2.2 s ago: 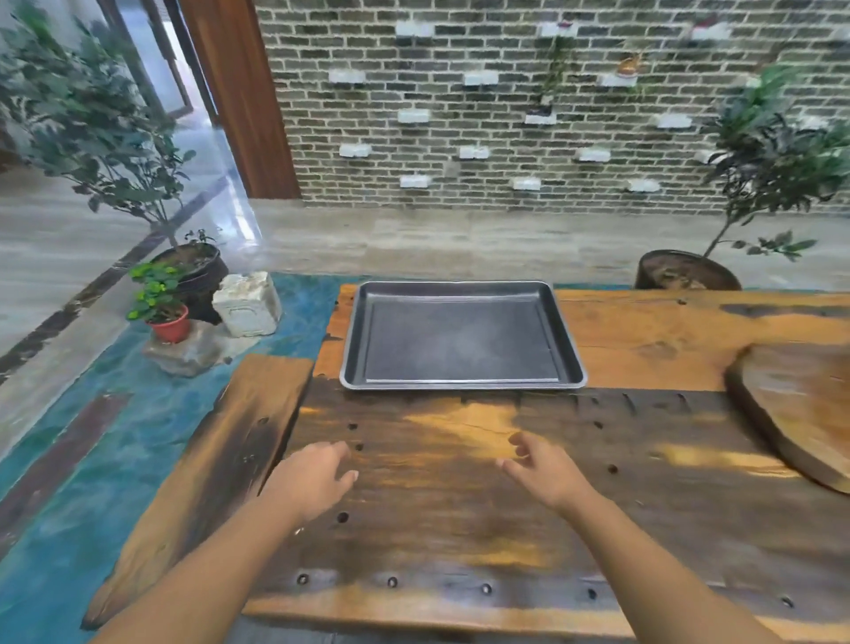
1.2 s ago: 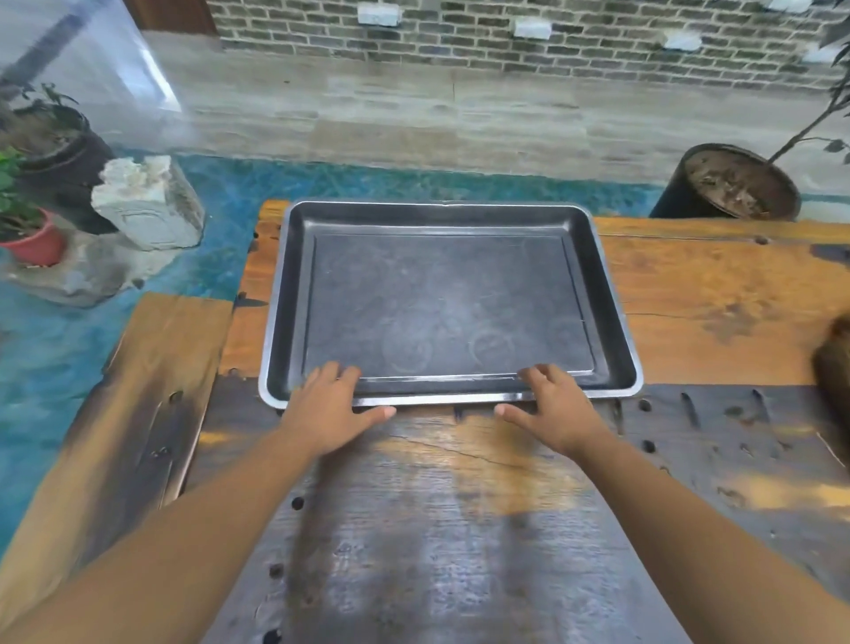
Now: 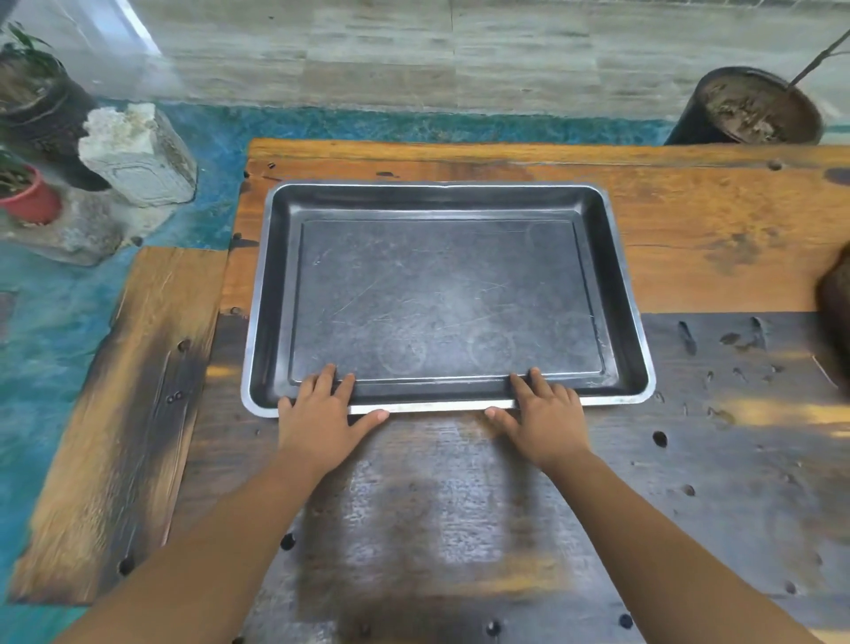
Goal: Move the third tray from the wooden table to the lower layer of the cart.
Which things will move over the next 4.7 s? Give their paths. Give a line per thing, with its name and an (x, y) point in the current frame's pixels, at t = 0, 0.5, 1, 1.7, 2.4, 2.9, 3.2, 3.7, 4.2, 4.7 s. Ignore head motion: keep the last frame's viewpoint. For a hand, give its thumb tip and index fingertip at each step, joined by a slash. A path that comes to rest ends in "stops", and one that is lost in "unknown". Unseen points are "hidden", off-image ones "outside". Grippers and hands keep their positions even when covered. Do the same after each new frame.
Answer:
dark metal tray: (444, 296) (443, 391) (443, 458) (441, 447) (439, 444) (435, 453) (432, 432) (273, 509) outside hidden
left hand: (385, 409)/(350, 372) (372, 535)/(335, 476) (364, 637)/(329, 551) (292, 484)/(285, 478) (255, 452)/(205, 436) (237, 448)/(220, 432) (155, 442)/(129, 413) outside unknown
right hand: (489, 405)/(516, 375) (492, 532)/(527, 479) (497, 623)/(533, 548) (602, 474)/(617, 449) (627, 446)/(664, 431) (643, 454)/(666, 472) (704, 427)/(716, 444) (810, 398)/(828, 421) (96, 510)/(129, 495) outside

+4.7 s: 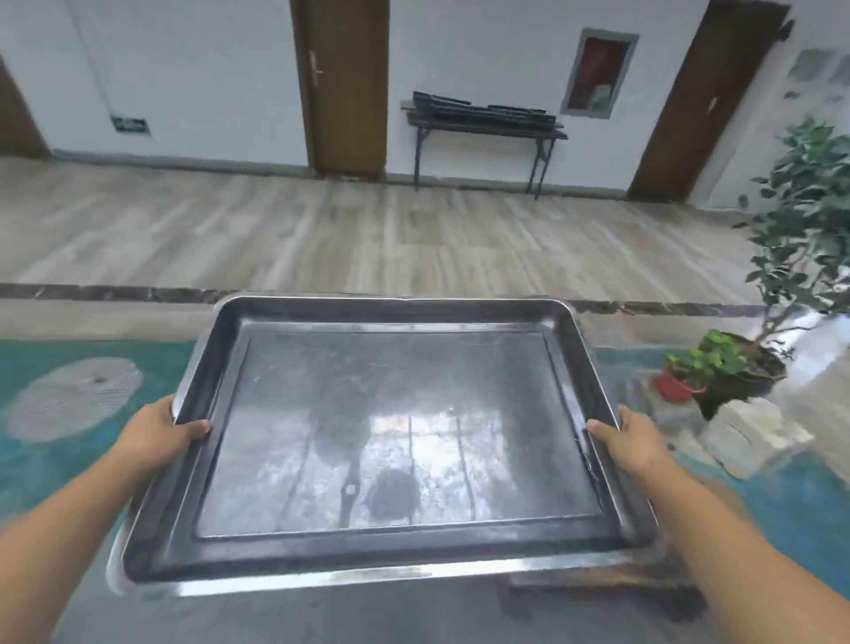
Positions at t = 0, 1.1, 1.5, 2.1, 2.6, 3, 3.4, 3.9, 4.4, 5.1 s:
dark metal tray: (396, 429) outside outside outside outside outside outside outside outside outside
right hand: (590, 431)/(596, 429) (153, 532)/(150, 527) (9, 638)/(6, 635) outside outside outside outside outside outside outside

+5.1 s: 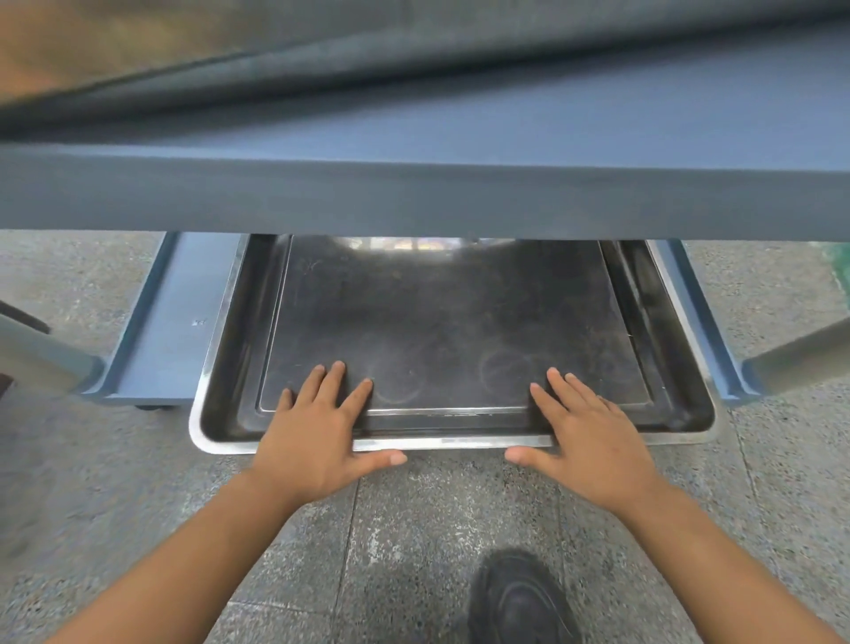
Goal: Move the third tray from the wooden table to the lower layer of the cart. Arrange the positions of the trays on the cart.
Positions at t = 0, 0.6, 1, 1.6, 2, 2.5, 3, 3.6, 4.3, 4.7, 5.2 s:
dark metal tray: (449, 313) (451, 278) (439, 278) (441, 282) (212, 212) stops
left hand: (401, 453)/(368, 374) (410, 390)/(374, 330) (432, 372)/(379, 324) (438, 363)/(383, 324) (417, 422)/(399, 392) unknown
right hand: (507, 448)/(533, 376) (504, 385)/(527, 328) (514, 356)/(529, 309) (515, 336)/(538, 298) (519, 400)/(522, 375) unknown

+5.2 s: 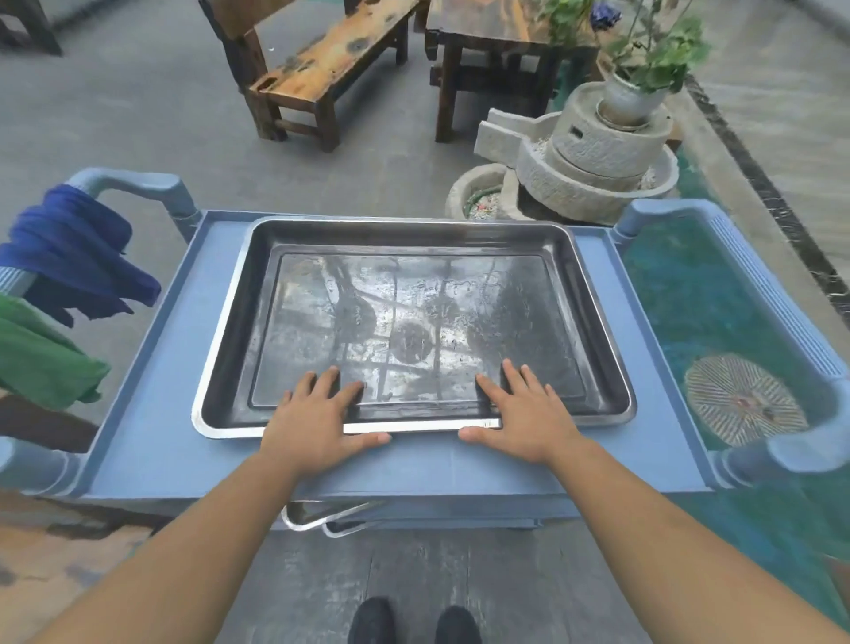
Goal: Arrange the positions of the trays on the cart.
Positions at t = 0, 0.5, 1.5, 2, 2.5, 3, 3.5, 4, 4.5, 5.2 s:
dark metal tray: (414, 325) (418, 327) (417, 381) (415, 382) (408, 385) stops
shiny wet steel tray: (325, 513) (325, 513) (325, 513) (325, 513) (325, 513) (325, 513) (325, 513) (395, 545) (406, 507) (412, 472)
left hand: (386, 434)/(359, 380) (386, 439)/(360, 382) (378, 522)/(352, 442) (378, 521)/(353, 442) (358, 605)/(336, 530) (376, 578)/(355, 558) (404, 513)/(382, 465) (404, 509)/(376, 487) (392, 491)/(364, 472) (389, 493)/(368, 458)
right hand: (461, 432)/(480, 372) (460, 438)/(481, 379) (462, 520)/(486, 438) (461, 519)/(486, 438) (493, 595)/(509, 519) (467, 582)/(485, 537) (442, 498)/(460, 459) (442, 496)/(469, 477) (431, 493)/(466, 485) (435, 497)/(467, 484)

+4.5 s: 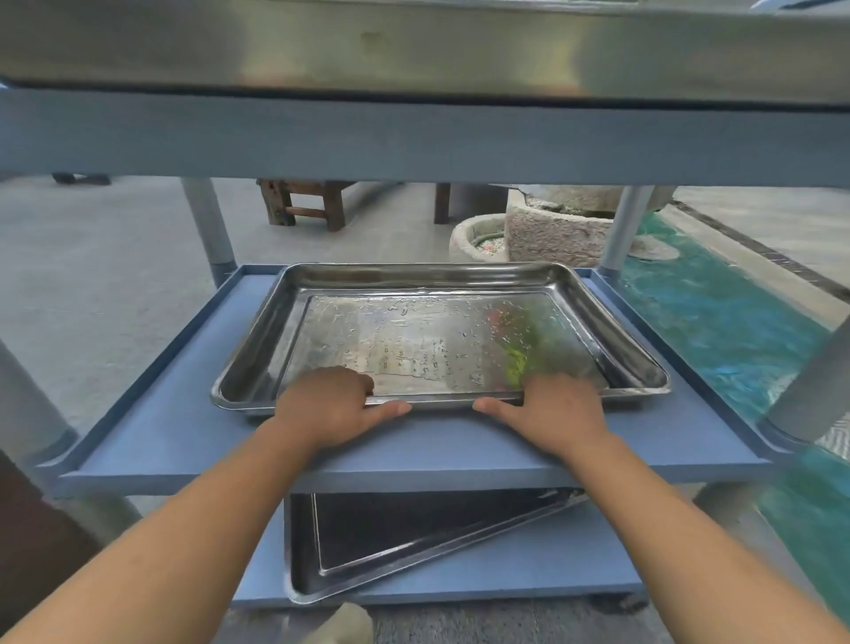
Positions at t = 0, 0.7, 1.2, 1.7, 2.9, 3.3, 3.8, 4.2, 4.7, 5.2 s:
dark metal tray: (412, 524) (412, 524) (412, 524) (412, 524) (412, 524) (412, 524) (423, 508) (428, 506) stops
shiny wet steel tray: (438, 339) (441, 343) (445, 363) (446, 379) (430, 364) stops
left hand: (408, 406)/(359, 405) (401, 409)/(367, 389) (399, 443)/(359, 412) (397, 467)/(342, 448) (409, 550)/(406, 522) (405, 581)/(394, 539) (412, 565)/(381, 527) (402, 559)/(377, 521) (394, 541)/(374, 501) (395, 562)/(371, 516)
right hand: (476, 408)/(532, 411) (484, 411)/(532, 416) (495, 440)/(549, 443) (500, 468)/(557, 465) (501, 546)/(491, 513) (471, 587)/(469, 527) (477, 540)/(488, 499) (469, 545)/(487, 507) (456, 541)/(484, 510) (457, 563)/(483, 521)

